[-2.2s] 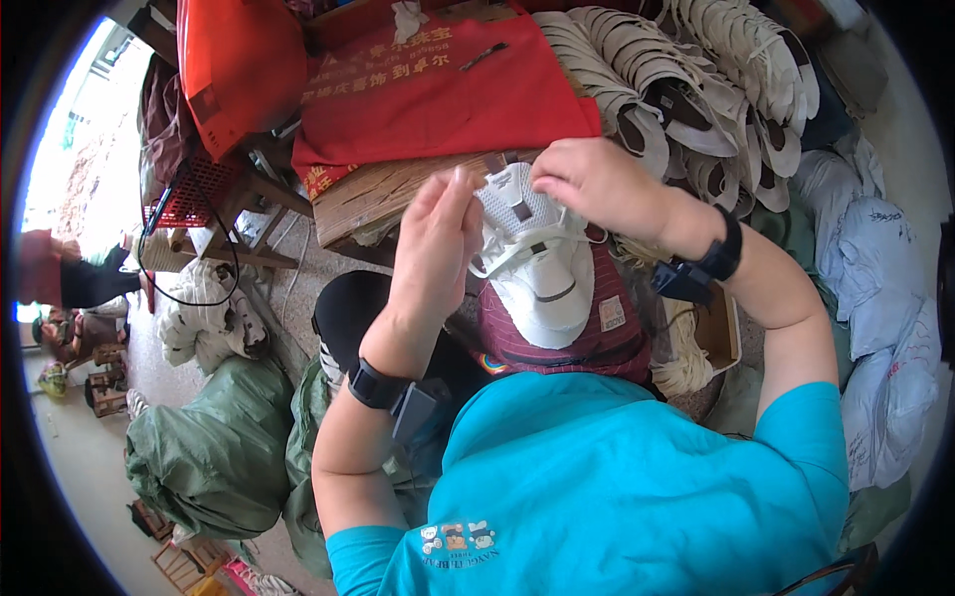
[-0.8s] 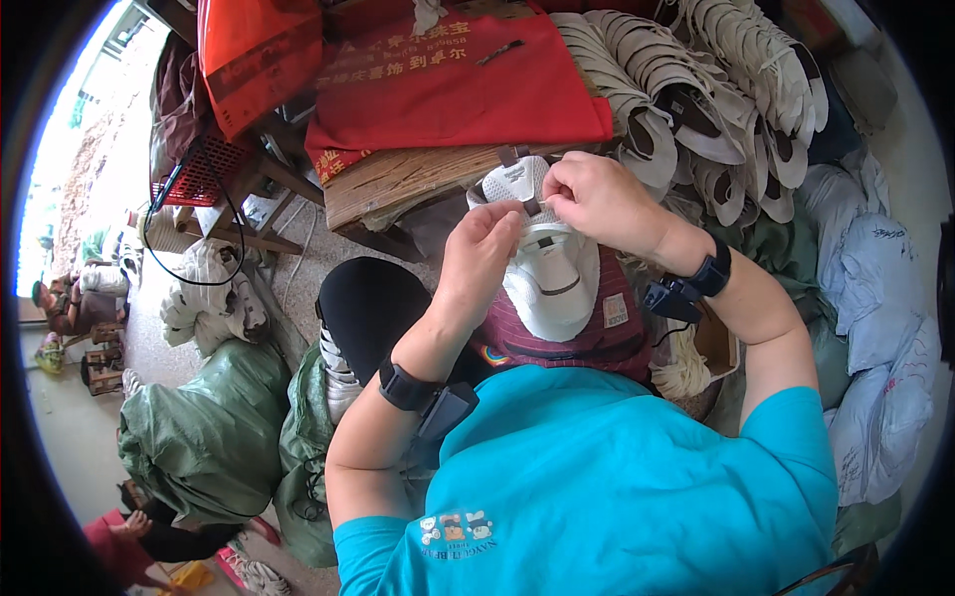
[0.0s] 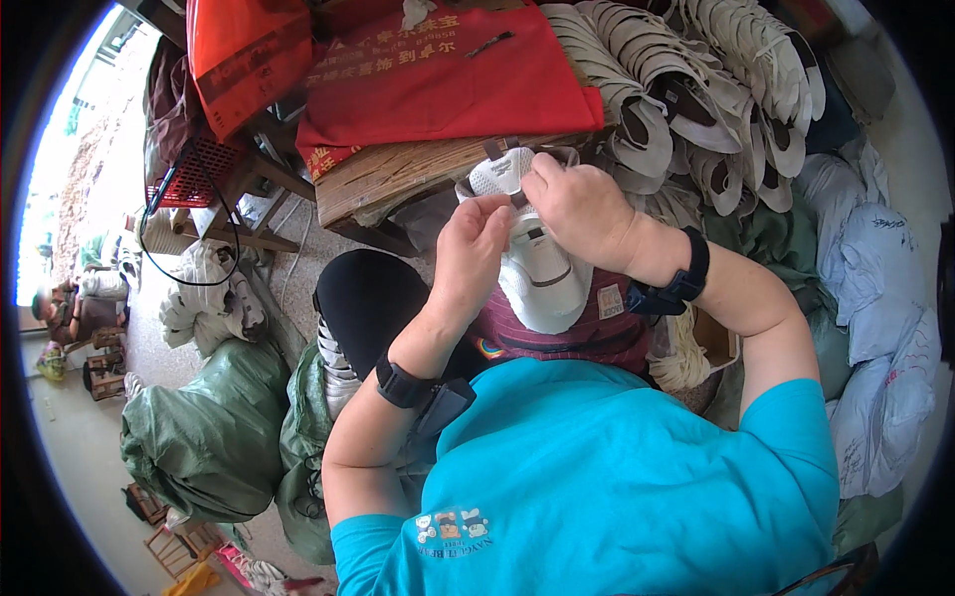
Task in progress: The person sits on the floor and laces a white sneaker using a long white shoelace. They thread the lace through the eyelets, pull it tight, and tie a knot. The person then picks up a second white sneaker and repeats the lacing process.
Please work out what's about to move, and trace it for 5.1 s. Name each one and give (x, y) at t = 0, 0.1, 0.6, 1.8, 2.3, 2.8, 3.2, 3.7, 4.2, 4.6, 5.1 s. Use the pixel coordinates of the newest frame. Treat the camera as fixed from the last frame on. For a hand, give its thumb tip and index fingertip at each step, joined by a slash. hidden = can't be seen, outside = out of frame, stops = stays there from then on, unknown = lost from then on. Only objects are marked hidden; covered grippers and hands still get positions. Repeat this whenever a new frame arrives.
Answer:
white shoelace: (525, 219) (524, 220) (528, 219) (519, 225) (523, 225) (527, 224) (527, 222) (530, 221) (522, 223) (487, 244) (525, 225)
left hand: (503, 208)/(504, 205) (499, 209)/(497, 204) (500, 212)/(497, 205) (497, 212)/(497, 208) (501, 216)/(493, 207) (506, 216)/(494, 204) (508, 215)/(503, 208) (509, 212)/(502, 208) (488, 217)/(483, 213) (431, 208)/(447, 197) (489, 212)/(486, 208)
right hand: (545, 204)/(543, 195) (543, 202)/(541, 192) (537, 191)/(531, 182) (534, 202)/(530, 193) (530, 203)/(527, 194) (527, 201)/(527, 185) (539, 195)/(538, 185) (533, 184)/(524, 172) (525, 199)/(514, 186) (473, 192)/(459, 187) (495, 167)/(488, 166)

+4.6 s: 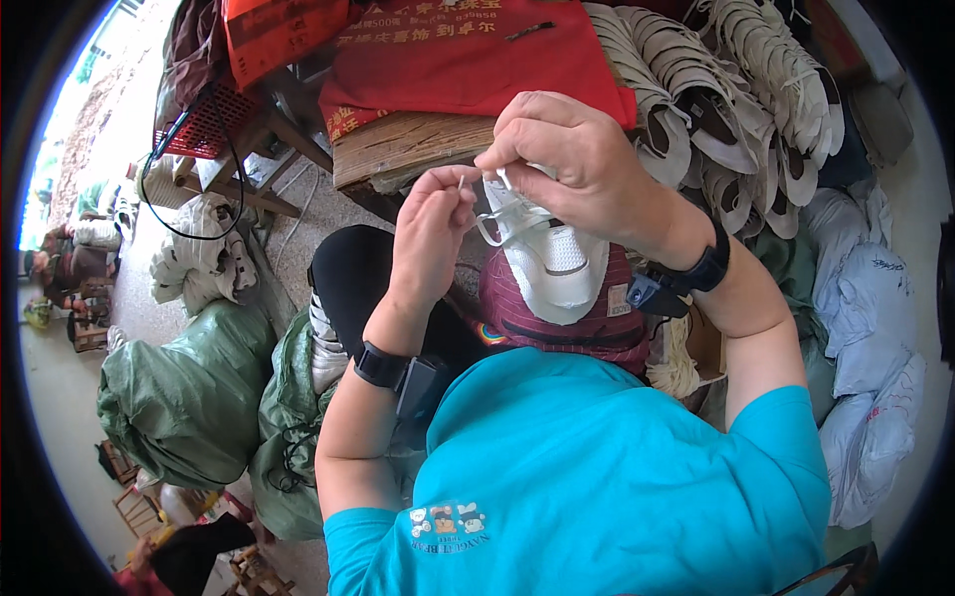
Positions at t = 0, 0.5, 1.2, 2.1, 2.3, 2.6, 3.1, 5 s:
white shoelace: (512, 223) (551, 210) (549, 211) (570, 208) (567, 208) (556, 208) (547, 204) (548, 201)
left hand: (456, 182)/(473, 172) (513, 194)/(511, 189) (524, 191)/(527, 179) (519, 197)/(509, 189) (530, 201)/(520, 195) (381, 174)/(372, 180) (476, 215)/(481, 195) (438, 175)/(436, 161)
right hand: (509, 168)/(497, 160) (535, 146)/(528, 144) (569, 207)/(567, 196) (608, 133)/(612, 129) (582, 131)/(580, 135) (684, 107)/(680, 106) (597, 197)/(590, 188) (627, 145)/(623, 132)

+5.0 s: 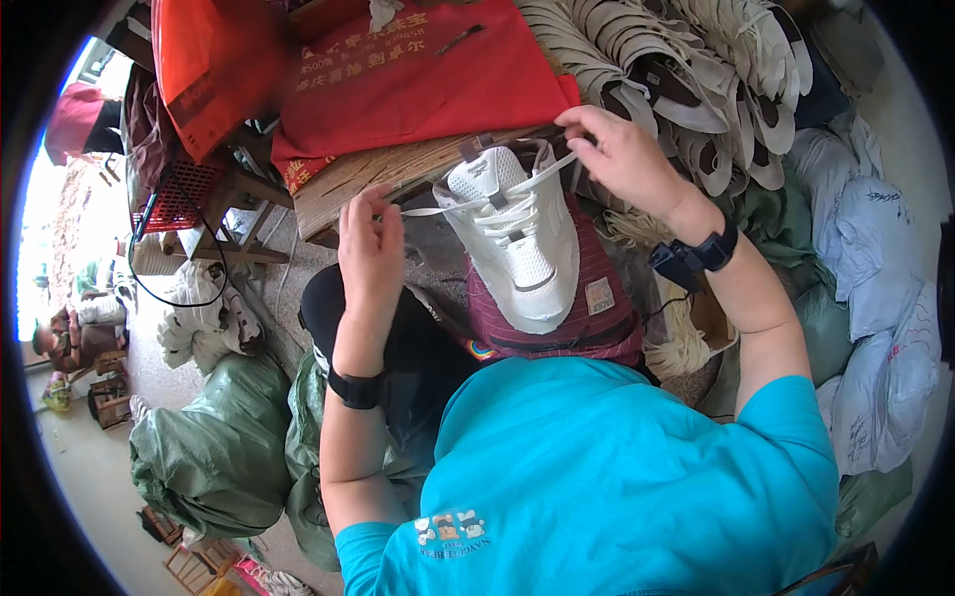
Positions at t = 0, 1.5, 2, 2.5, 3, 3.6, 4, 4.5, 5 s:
left hand: (392, 209)/(387, 196) (476, 218)/(464, 230) (421, 205)/(417, 193) (429, 236)/(441, 271) (287, 251)/(299, 239) (213, 294)/(229, 272) (477, 219)/(463, 209) (479, 222)/(464, 230) (420, 222)/(419, 204)
right hand: (574, 136)/(568, 123) (518, 197)/(525, 186) (517, 179)/(524, 182) (566, 171)/(568, 175) (570, 164)/(569, 165) (736, 114)/(730, 103) (543, 192)/(540, 186) (515, 203)/(523, 193) (574, 155)/(563, 142)

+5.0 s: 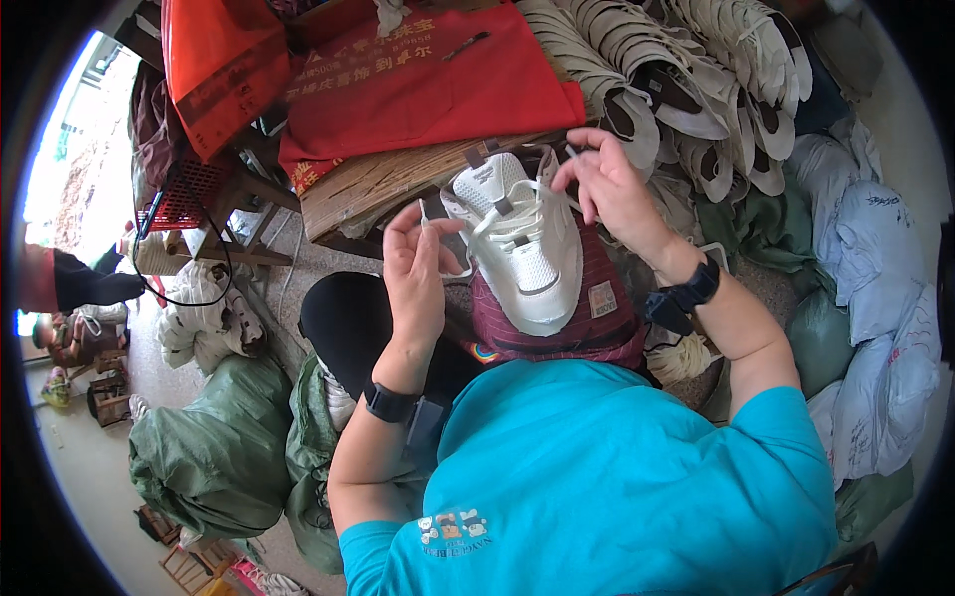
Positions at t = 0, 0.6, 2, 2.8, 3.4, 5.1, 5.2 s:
left hand: (428, 225)/(426, 207) (464, 230)/(469, 239) (476, 204)/(472, 209) (456, 137)/(493, 144) (380, 188)/(391, 157) (447, 220)/(446, 198) (449, 218)/(449, 200)
right hand: (580, 161)/(568, 148) (557, 190)/(557, 178) (526, 173)/(537, 183) (530, 108)/(516, 105) (520, 129)/(499, 124) (558, 172)/(549, 164) (549, 176)/(546, 174)

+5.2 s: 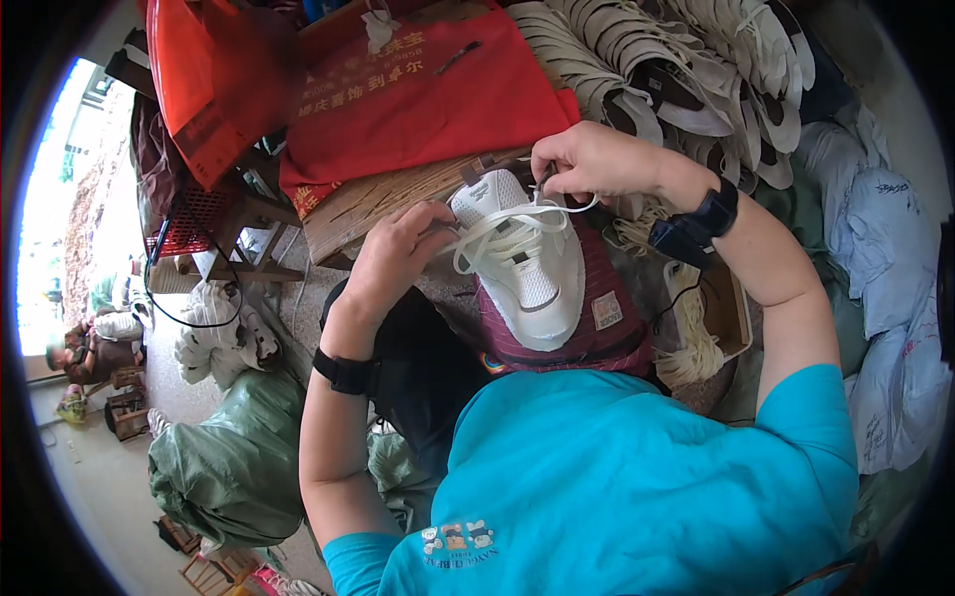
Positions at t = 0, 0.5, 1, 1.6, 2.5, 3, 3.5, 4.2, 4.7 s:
white sneaker upper: (521, 256) (523, 256) (522, 256) (554, 238) (544, 240) (324, 27) (355, 53) stops
white shoelace: (512, 225) (516, 224) (513, 225) (572, 193) (553, 245) (447, 157) (361, 95) stops
white sneaker upper: hidden hidden hidden (407, 414) (396, 427) (371, 423) (198, 422) (522, 232) (523, 270)
left hand: (450, 236)/(449, 218) (467, 199)/(463, 201) (295, 271)/(302, 265) (360, 398)/(363, 398) (414, 393)/(410, 384) (337, 445)/(321, 427) (217, 432)/(181, 431) (399, 225)/(394, 201) (505, 238)/(461, 177)
right hand: (547, 188)/(545, 186) (525, 182)/(539, 174) (529, 165)/(535, 145) (591, 180)/(554, 172) (557, 135)/(536, 155) (299, 95)/(310, 74) (344, 200)/(327, 179) (570, 186)/(542, 188) (523, 221)/(529, 162)

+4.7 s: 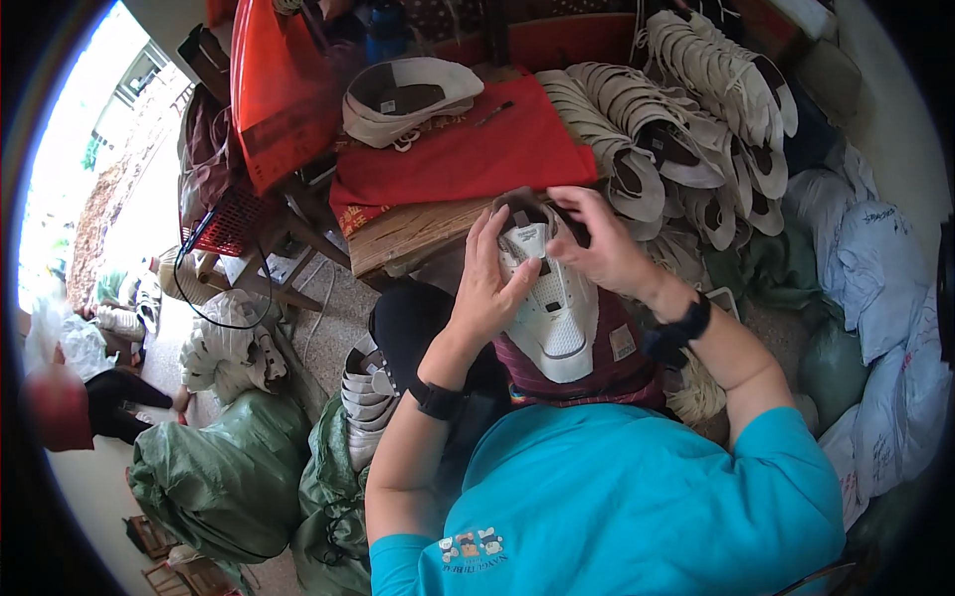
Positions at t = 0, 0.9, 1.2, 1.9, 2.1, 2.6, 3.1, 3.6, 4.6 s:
white shoelace: hidden hidden hidden hidden (690, 315) (696, 308) (622, 288) (603, 291) (549, 224)
left hand: (533, 265)/(497, 212) (497, 264)/(470, 240) (495, 271)/(472, 241) (503, 284)/(478, 240) (505, 285)/(477, 240) (466, 270)/(456, 244) (593, 321)/(602, 304) (535, 332)/(542, 338) (488, 237)/(483, 229)
right hand: (549, 248)/(555, 202) (684, 335)/(685, 334) (676, 319)/(681, 322) (688, 323)/(686, 325) (684, 317)/(689, 317) (702, 299)/(700, 301) (655, 274)/(654, 269) (672, 241)/(667, 229) (547, 202)/(542, 194)

